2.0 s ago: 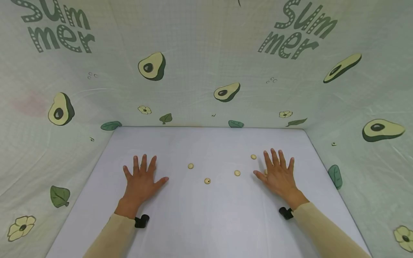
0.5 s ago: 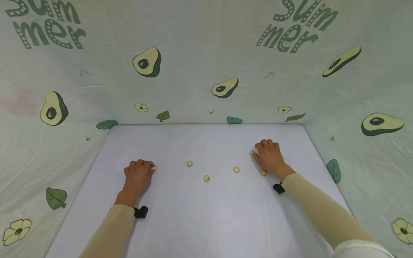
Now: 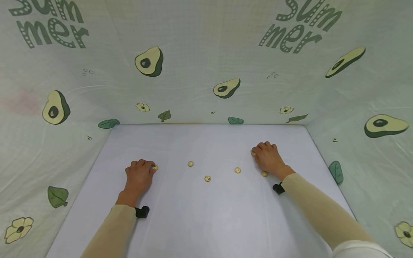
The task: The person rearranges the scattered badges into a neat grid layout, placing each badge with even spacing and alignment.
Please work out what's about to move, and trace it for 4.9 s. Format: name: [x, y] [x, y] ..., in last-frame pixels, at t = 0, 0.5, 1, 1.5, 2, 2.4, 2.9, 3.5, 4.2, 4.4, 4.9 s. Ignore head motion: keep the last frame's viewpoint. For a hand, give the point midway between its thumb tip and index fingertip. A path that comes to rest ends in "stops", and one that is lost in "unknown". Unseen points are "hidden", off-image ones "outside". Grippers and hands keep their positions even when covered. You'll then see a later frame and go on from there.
small round gold badge: [254, 153] [253, 153] [253, 153] [253, 154] [252, 149] [249, 142] stops
right hand: [257, 154] [256, 154] [258, 153] [257, 154] [255, 150] [251, 142] [250, 143] [250, 143] [251, 142] [250, 147] [241, 170]

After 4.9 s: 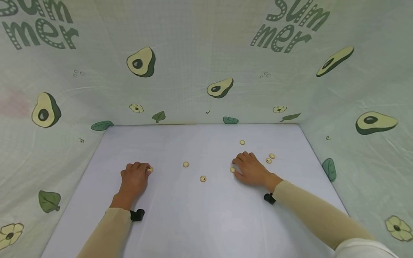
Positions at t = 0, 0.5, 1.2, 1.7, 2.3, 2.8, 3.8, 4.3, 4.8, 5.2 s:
small round gold badge: [232, 170] [232, 170] [232, 169] [232, 169] [237, 150] [233, 143] [229, 142] stops
right hand: [236, 169] [234, 171] [235, 170] [235, 171] [240, 152] [237, 143] [232, 143] [232, 141] [238, 138] [249, 141]

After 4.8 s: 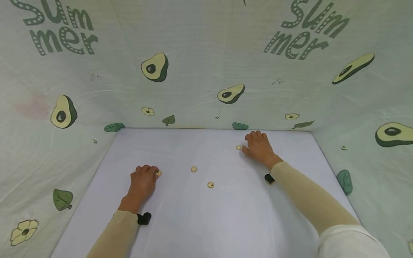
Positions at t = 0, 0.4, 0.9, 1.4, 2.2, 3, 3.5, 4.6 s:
small round gold badge: [269, 181] [269, 181] [269, 181] [269, 180] [265, 180] [262, 179] [262, 179] [253, 164]
right hand: [248, 144] [259, 148] [271, 161] [277, 180] [270, 182] [266, 181] [265, 181] [257, 165]

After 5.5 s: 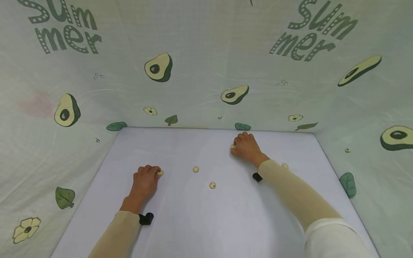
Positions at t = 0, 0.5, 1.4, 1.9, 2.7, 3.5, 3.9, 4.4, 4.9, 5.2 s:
right hand: [237, 148] [230, 146] [228, 147] [230, 146] [255, 153] [282, 170] [280, 178] stops

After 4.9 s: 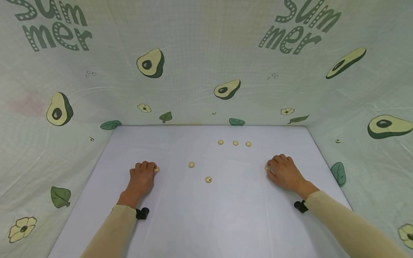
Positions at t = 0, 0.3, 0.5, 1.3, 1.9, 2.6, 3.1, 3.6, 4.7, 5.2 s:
small round gold badge: [268, 168] [267, 168] [267, 168] [266, 168] [262, 158] [253, 153] stops
right hand: [272, 170] [272, 170] [272, 169] [270, 170] [266, 159] [256, 153] [256, 155] [256, 155] [269, 155] [285, 162]

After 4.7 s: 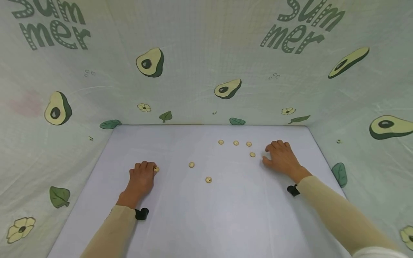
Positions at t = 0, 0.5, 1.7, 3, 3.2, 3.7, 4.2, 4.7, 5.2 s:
small round gold badge with dark mark: hidden [276, 163] [271, 164] [257, 154] [253, 155] [242, 154] [238, 154] stops
right hand: [270, 155] [286, 163] [277, 166] [262, 156] [257, 156] [246, 155] [241, 155] stops

